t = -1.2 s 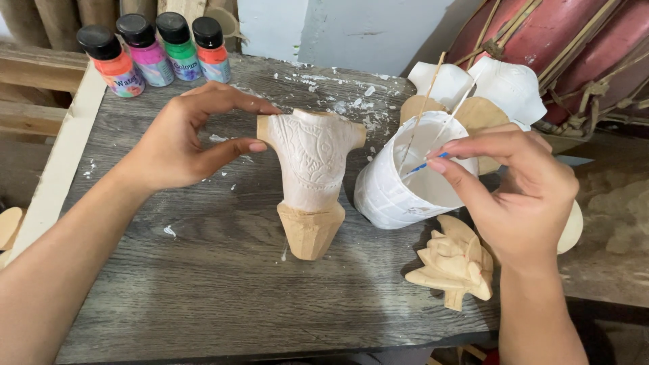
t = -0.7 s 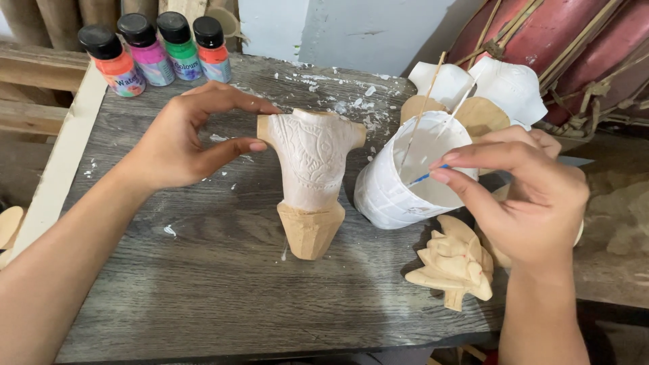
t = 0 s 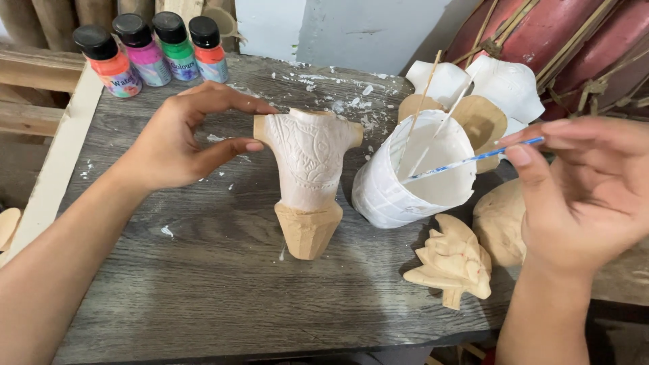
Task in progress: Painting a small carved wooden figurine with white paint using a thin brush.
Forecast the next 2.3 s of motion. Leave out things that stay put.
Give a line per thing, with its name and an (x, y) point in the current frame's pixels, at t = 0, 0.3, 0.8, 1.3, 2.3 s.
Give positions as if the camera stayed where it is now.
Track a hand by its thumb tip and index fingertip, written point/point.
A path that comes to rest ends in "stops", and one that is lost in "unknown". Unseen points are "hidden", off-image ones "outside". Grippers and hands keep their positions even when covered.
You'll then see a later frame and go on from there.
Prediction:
thin blue paintbrush: (473, 159) (487, 150) (521, 139) (516, 123) (434, 119)
right hand: (515, 138)/(561, 132) (552, 128)/(586, 127) (622, 123)/(633, 121) (614, 95)/(624, 88) (516, 63)/(527, 54)

